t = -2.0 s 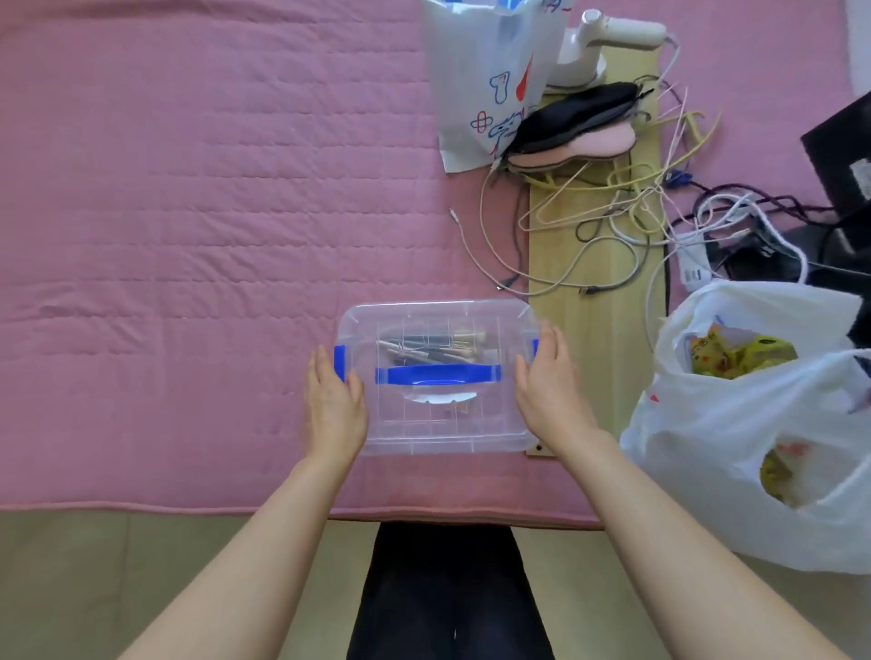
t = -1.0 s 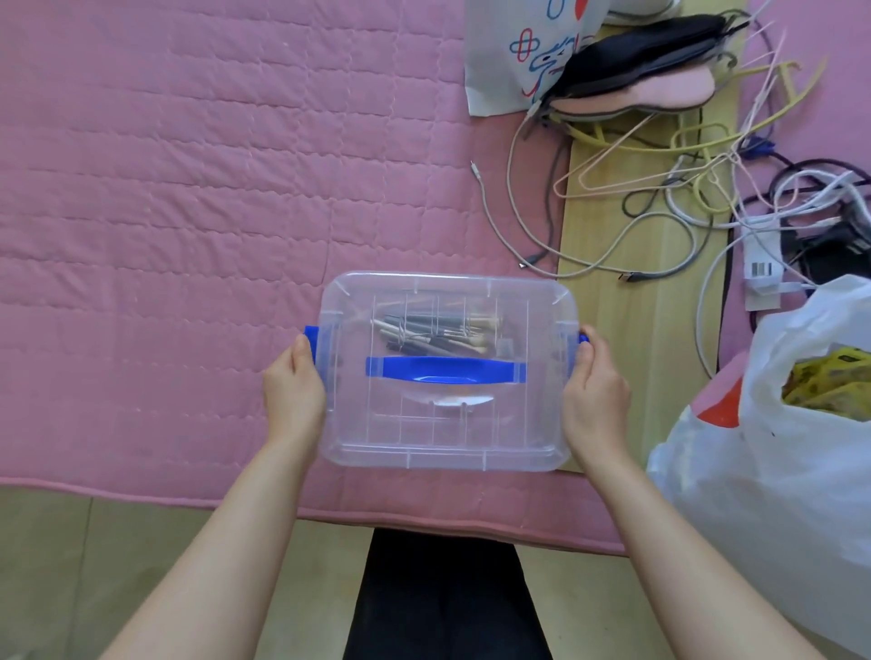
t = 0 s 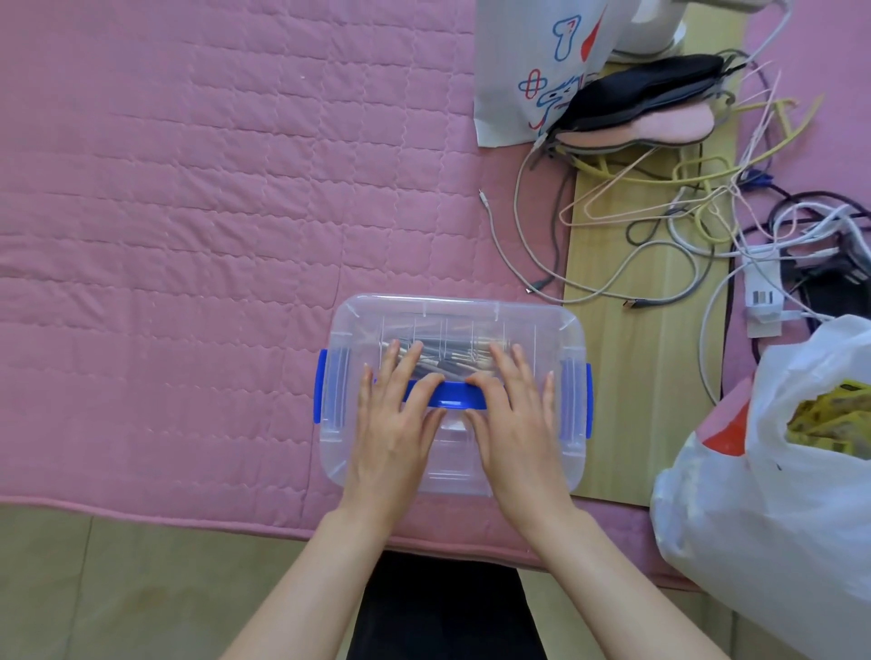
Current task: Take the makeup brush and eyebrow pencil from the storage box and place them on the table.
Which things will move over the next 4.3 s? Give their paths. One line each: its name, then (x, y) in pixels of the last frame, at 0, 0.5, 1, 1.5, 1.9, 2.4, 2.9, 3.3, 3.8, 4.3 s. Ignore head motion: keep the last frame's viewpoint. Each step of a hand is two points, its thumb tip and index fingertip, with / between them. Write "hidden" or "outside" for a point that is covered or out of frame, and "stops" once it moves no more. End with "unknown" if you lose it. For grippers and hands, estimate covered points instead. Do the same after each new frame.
clear plastic lid with blue handle: (453, 395) (476, 234) (459, 228) (461, 244) stops
orange eyeshadow in clear square case: hidden (468, 420) (468, 420) (468, 420) (468, 420) (468, 420) (457, 420) (448, 419) (437, 419) hidden
left hand: (439, 411)/(435, 383) (458, 249)/(456, 221) (442, 230)/(441, 217) (432, 246)/(439, 219) (414, 242)/(428, 223) (412, 389)/(422, 384) (457, 418)/(470, 402) (459, 409)/(464, 398) (429, 422)/(440, 417) (411, 391)/(413, 383)
right hand: (468, 411)/(471, 384) (495, 247)/(495, 222) (474, 232)/(476, 217) (481, 240)/(487, 218) (494, 246)/(496, 211) (485, 398)/(480, 364) (508, 380)/(510, 348) (506, 367)/(501, 356) (509, 368)/(500, 358) (464, 378)/(462, 371)

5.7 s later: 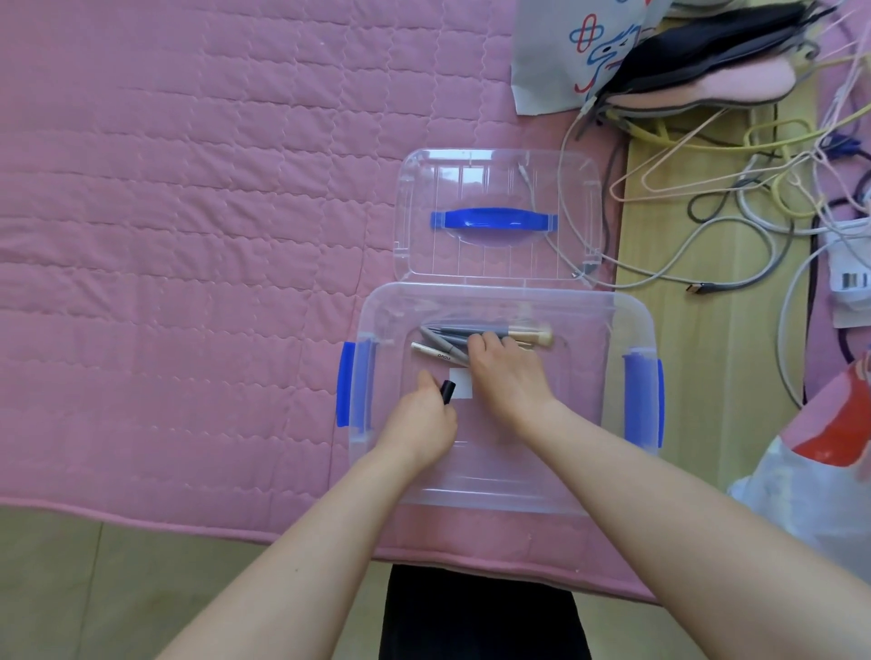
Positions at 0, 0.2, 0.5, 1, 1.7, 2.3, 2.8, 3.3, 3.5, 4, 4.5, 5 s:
black lipstick tube: (446, 393) (443, 388) (434, 379) (397, 462) hidden hidden hidden hidden hidden hidden hidden hidden
silver and white eyebrow pencils: (456, 354) (454, 357) (468, 363) (647, 551) hidden hidden hidden hidden hidden hidden hidden hidden
left hand: (442, 403)/(436, 398) (439, 402)/(430, 392) (441, 387)/(438, 387) (418, 464)/(428, 479) unknown
right hand: (491, 359)/(479, 349) (501, 389)/(488, 379) (502, 366)/(492, 357) (561, 469)/(573, 462) unknown

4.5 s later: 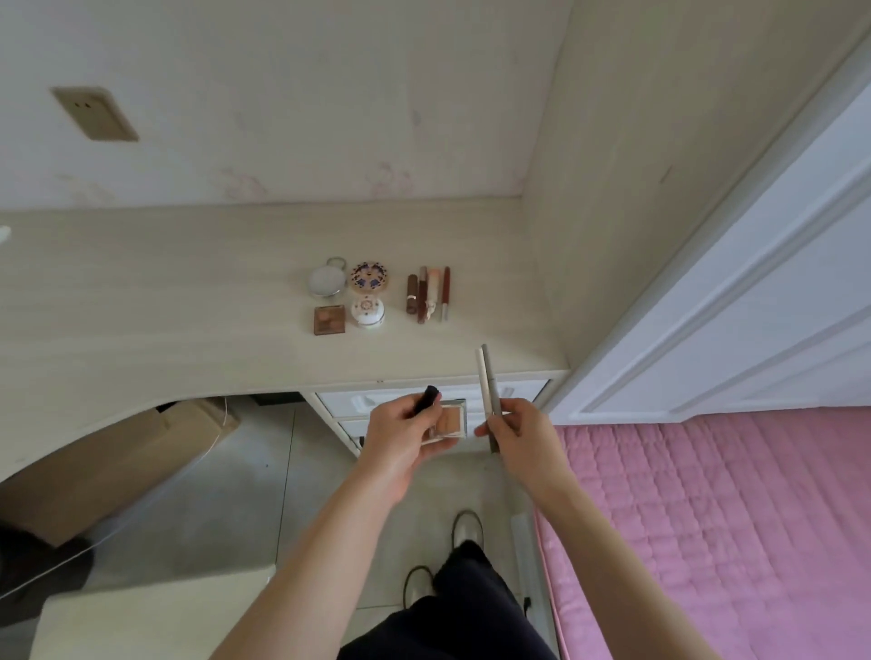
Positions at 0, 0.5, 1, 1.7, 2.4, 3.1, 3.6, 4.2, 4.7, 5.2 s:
black lipstick tube: (425, 401) (439, 320) (430, 294) (474, 294) (479, 271) (473, 288) (469, 300) stops
silver and white eyebrow pencils: (489, 395) (487, 327) (455, 319) (450, 305) stops
orange eyeshadow in clear square case: (448, 420) (457, 333) (447, 307) (483, 310) (487, 286) stops
mauve eyeshadow in clear square case: hidden hidden hidden (507, 306) (505, 302) (496, 314) (488, 312) stops
left hand: (443, 400)/(447, 404) (449, 316)/(454, 313) (439, 294)/(447, 286) (475, 302)/(480, 296) (472, 269)/(474, 273) (477, 295)/(473, 288) (469, 293)/(464, 290) (470, 285)/(466, 284) (461, 322)/(474, 300) (471, 372)/(502, 348)
right hand: (493, 415)/(488, 404) (490, 327)/(487, 326) (461, 307)/(458, 313) (501, 289)/(496, 296) (502, 301)/(502, 295) (497, 312)/(495, 301) (493, 311)/(492, 298) (504, 299)/(500, 291) (496, 323)/(506, 312) (490, 391)/(526, 371)

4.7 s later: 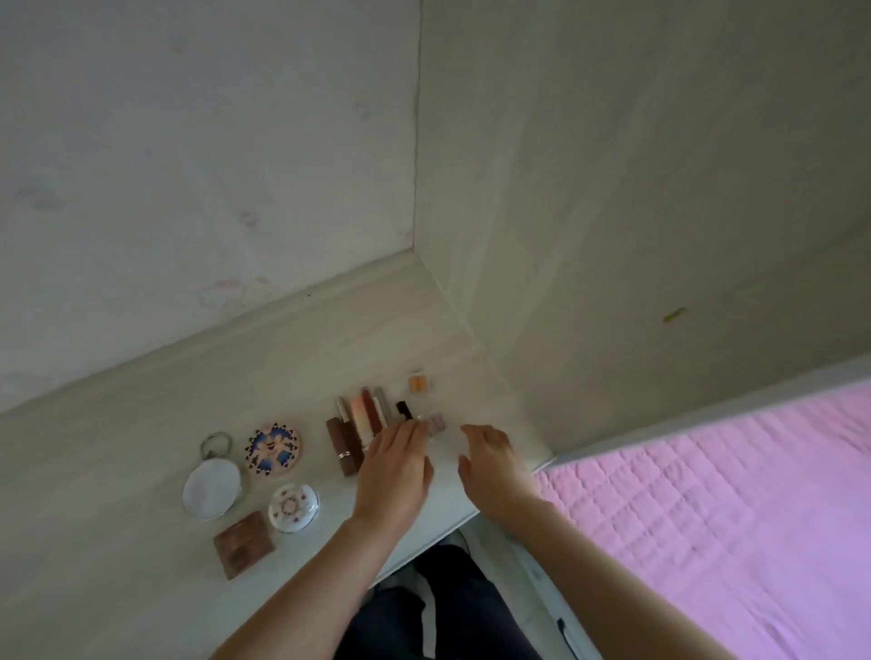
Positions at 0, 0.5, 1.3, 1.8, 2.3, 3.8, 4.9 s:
left hand: (421, 469)/(424, 432) (468, 547)/(491, 497) outside outside outside outside outside
right hand: (463, 452)/(464, 424) (501, 561)/(527, 511) outside outside outside unknown

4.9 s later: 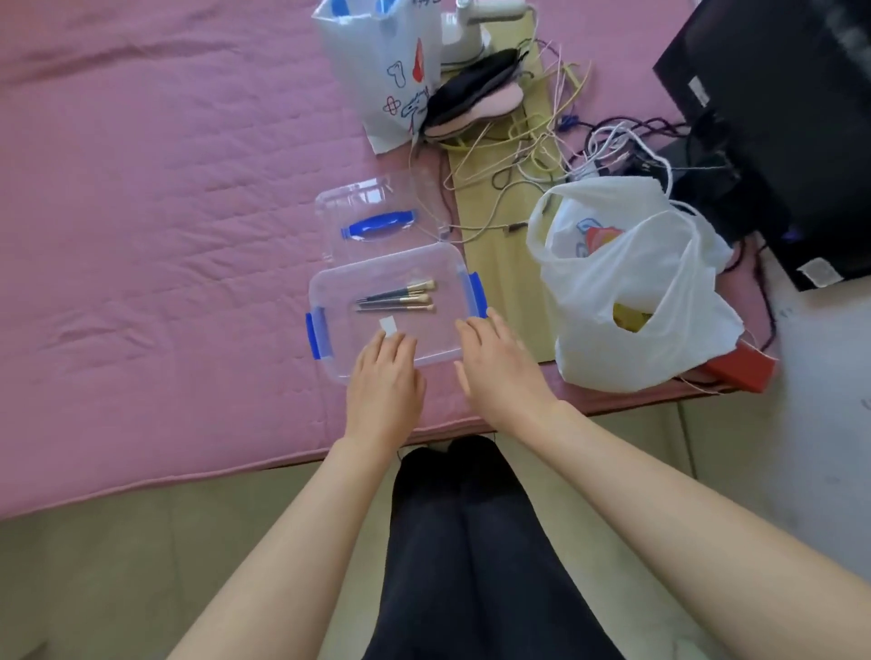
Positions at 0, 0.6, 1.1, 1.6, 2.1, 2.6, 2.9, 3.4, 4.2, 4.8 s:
bunch of small gray-handled makeup brushes: (396, 305) (396, 305) (398, 305) (394, 323) (391, 318) (394, 332) (393, 323) (385, 320) (280, 427) outside
pair of thick and thin gray makeup brushes: (400, 291) (400, 291) (400, 291) (412, 301) (410, 299) (416, 304) (416, 303) (411, 284) (400, 333) (149, 611)
left hand: (410, 370)/(407, 337) (393, 329)/(391, 309) (385, 318)/(389, 307) (386, 322)/(388, 319) (382, 317)/(387, 310) (383, 327)/(388, 324) (381, 315)/(387, 307) (379, 318)/(375, 312) (298, 411)/(312, 411) outside
right hand: (458, 357)/(463, 314) (431, 315)/(422, 291) (418, 302)/(410, 296) (430, 305)/(421, 292) (418, 303)/(417, 298) (427, 305)/(424, 296) (422, 309)/(420, 303) (408, 288)/(406, 295) (383, 336)/(383, 364) (131, 627)/(85, 622)

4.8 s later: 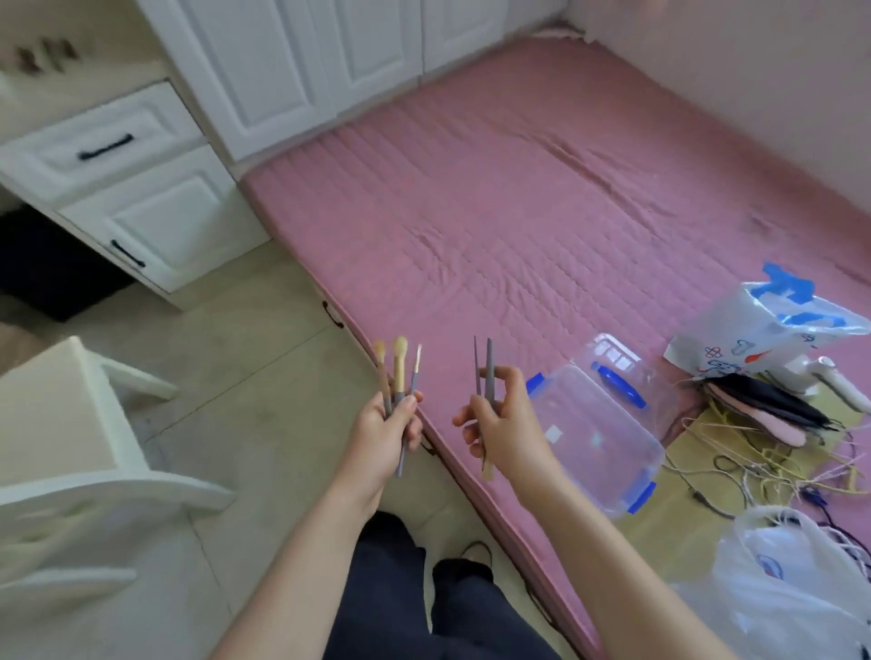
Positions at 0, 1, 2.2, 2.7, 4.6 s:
bunch of small gray-handled makeup brushes: (399, 399) (101, 312) (12, 122) outside (121, 35)
pair of thick and thin gray makeup brushes: (486, 404) (196, 294) (95, 107) (50, 48) (136, 29)
left hand: (411, 396)/(420, 402) (108, 305)/(126, 306) (16, 116)/(31, 118) outside (114, 37)/(117, 43)
right hand: (479, 401)/(479, 379) (187, 303)/(174, 292) (85, 106)/(75, 100) (34, 42)/(30, 36) (127, 23)/(134, 23)

